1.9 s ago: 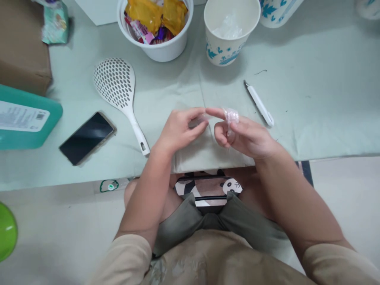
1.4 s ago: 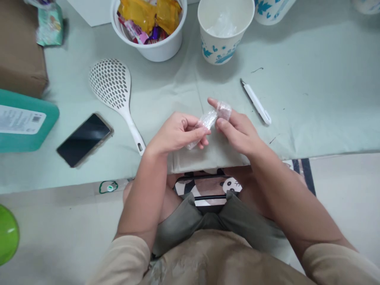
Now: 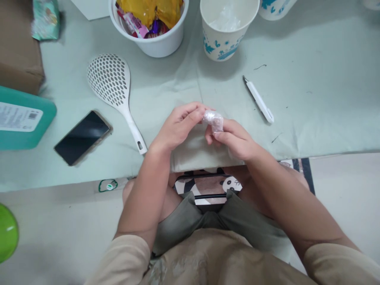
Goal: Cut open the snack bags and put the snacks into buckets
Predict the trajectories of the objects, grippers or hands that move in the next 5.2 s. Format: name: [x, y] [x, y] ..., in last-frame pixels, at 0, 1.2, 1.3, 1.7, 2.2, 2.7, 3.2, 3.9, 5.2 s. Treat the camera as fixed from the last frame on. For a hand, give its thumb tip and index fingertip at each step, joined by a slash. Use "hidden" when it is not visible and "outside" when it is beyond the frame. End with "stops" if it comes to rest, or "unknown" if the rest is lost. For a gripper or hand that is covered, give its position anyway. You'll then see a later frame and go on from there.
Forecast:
folded strip of clear plastic film: [214, 120] [211, 115] [212, 114] [209, 114] [213, 111] [207, 120] [203, 116] [207, 115] [206, 120]
left hand: [208, 107]/[210, 120] [213, 123]/[210, 105] [214, 123]/[209, 105] [213, 123]/[208, 102] [215, 118]/[210, 104] [213, 112]/[212, 111] [207, 103]/[202, 106] [216, 122]/[212, 110] [211, 110]/[200, 114]
right hand: [212, 134]/[210, 143] [213, 115]/[203, 133] [212, 116]/[201, 130] [211, 116]/[199, 128] [207, 116]/[202, 130] [205, 120]/[203, 135] [204, 120]/[207, 115] [204, 121]/[206, 113] [204, 122]/[207, 117]

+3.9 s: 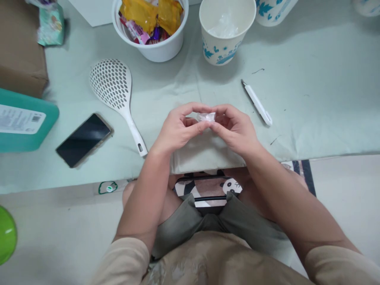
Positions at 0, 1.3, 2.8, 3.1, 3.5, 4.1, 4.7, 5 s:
folded strip of clear plastic film: [206, 118] [205, 122] [200, 103] [194, 102] [214, 46] hidden hidden hidden
mint green snack packet: [51, 27] [51, 27] [51, 27] [51, 27] [51, 27] [51, 27] [51, 27] [61, 37]
left hand: [215, 125]/[211, 113] [210, 113]/[199, 117] [205, 113]/[199, 103] [197, 110]/[189, 96] [167, 82]/[168, 91] [68, 90]/[92, 92] [66, 114]/[79, 90] [60, 117]/[63, 94]
right hand: [203, 124]/[205, 116] [203, 125]/[207, 120] [195, 101]/[202, 108] [193, 103]/[199, 104] [216, 41]/[220, 43] [61, 52]/[114, 83] [60, 47]/[54, 39] [42, 32]/[61, 37]

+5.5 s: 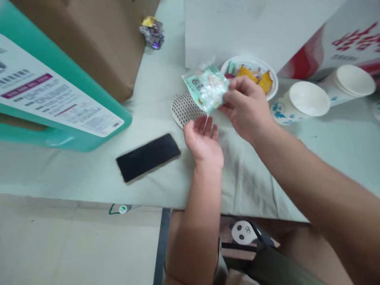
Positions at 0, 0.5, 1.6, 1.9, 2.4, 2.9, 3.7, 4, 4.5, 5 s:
mint green snack packet: [206, 88] [275, 168] [271, 166] [267, 163] [268, 167] [266, 163] [266, 165] [264, 166] stops
clear plastic wrap sheet: [206, 79] [279, 165] [278, 155] [274, 149] stops
white utility knife: [318, 160] [318, 160] [318, 160] [318, 160] [328, 168] [302, 185] [293, 187] [286, 195] [285, 202] [284, 208]
left hand: [188, 119]/[201, 114] [285, 150]/[288, 153] [270, 146]/[281, 146] [269, 144]/[279, 142] [271, 145]/[280, 141] [270, 143]/[279, 137] [270, 145]/[278, 138] [268, 146]/[274, 137] [271, 147]/[274, 139] [266, 147]/[276, 140]
right hand: [220, 97]/[228, 91] [296, 184]/[299, 176] [293, 186]/[297, 181] [322, 182]/[323, 180] [323, 180]/[323, 180] [306, 201]/[294, 181] [295, 210]/[283, 186] [293, 218]/[280, 191] [290, 230]/[276, 201] [288, 236]/[274, 207]

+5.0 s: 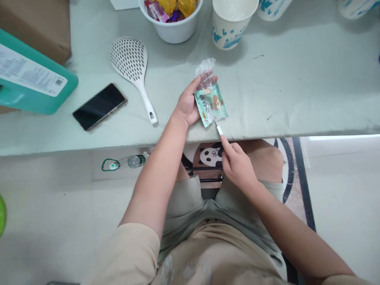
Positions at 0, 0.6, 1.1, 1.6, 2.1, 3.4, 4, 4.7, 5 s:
mint green snack packet: [211, 105] [212, 105] [210, 105] [209, 105] [211, 105] [213, 112] [212, 114] stops
clear plastic wrap sheet: [207, 82] [208, 82] [206, 82] [207, 82] [211, 103] [213, 110] [211, 114] [208, 123] [194, 119]
white utility knife: [220, 132] [221, 135] [262, 98] [251, 101] stops
left hand: [197, 78]/[208, 70] [196, 79]/[208, 70] [198, 76]/[209, 69] [196, 77]/[205, 69] [196, 78]/[206, 67] [209, 106]/[197, 111] [196, 117]/[194, 122] [201, 112]/[201, 111] [177, 94]/[175, 97]
right hand: [224, 153]/[219, 137] [222, 159]/[218, 140] [265, 121]/[263, 99] [221, 119]/[220, 105] [227, 137]/[222, 137] [219, 116]/[227, 122] stops

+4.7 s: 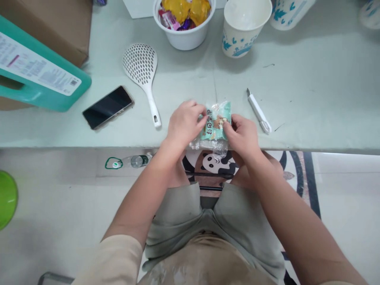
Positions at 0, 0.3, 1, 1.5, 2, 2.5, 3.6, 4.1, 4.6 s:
clear plastic wrap sheet: [210, 131] [197, 125] [203, 116] [197, 116] [201, 104] [213, 118] [217, 114] [226, 115] [219, 114]
left hand: [205, 118]/[204, 117] [181, 98]/[179, 102] [201, 129]/[199, 120] [188, 147]/[190, 147] [211, 129]/[217, 115] [213, 132]/[217, 115] [213, 135]/[217, 114] [216, 136]/[218, 114] [216, 138]/[218, 114]
right hand: [224, 123]/[233, 131] [224, 123]/[232, 131] [226, 119]/[231, 128] [224, 120]/[227, 118] [215, 131]/[219, 118] [247, 126]/[248, 118] [230, 95]/[228, 96] [241, 84]/[241, 70] [238, 144]/[228, 142]

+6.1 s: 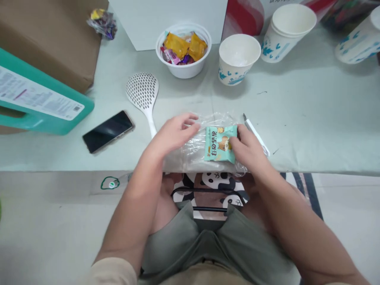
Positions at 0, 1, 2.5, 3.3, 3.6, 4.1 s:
mint green snack packet: [221, 143] [247, 136] [182, 35] stops
clear plastic wrap sheet: [202, 144] [210, 137] [217, 138] [205, 137] [202, 141] [202, 144]
left hand: [199, 127]/[200, 121] [217, 173]/[215, 139] [214, 142]/[209, 128] [190, 132]/[182, 119] [184, 121]/[179, 114] [194, 121]/[200, 110]
right hand: [232, 139]/[231, 138] [252, 124]/[255, 119] [244, 116]/[241, 112] [228, 132]/[227, 122] [227, 131]/[220, 121] [226, 135]/[220, 129]

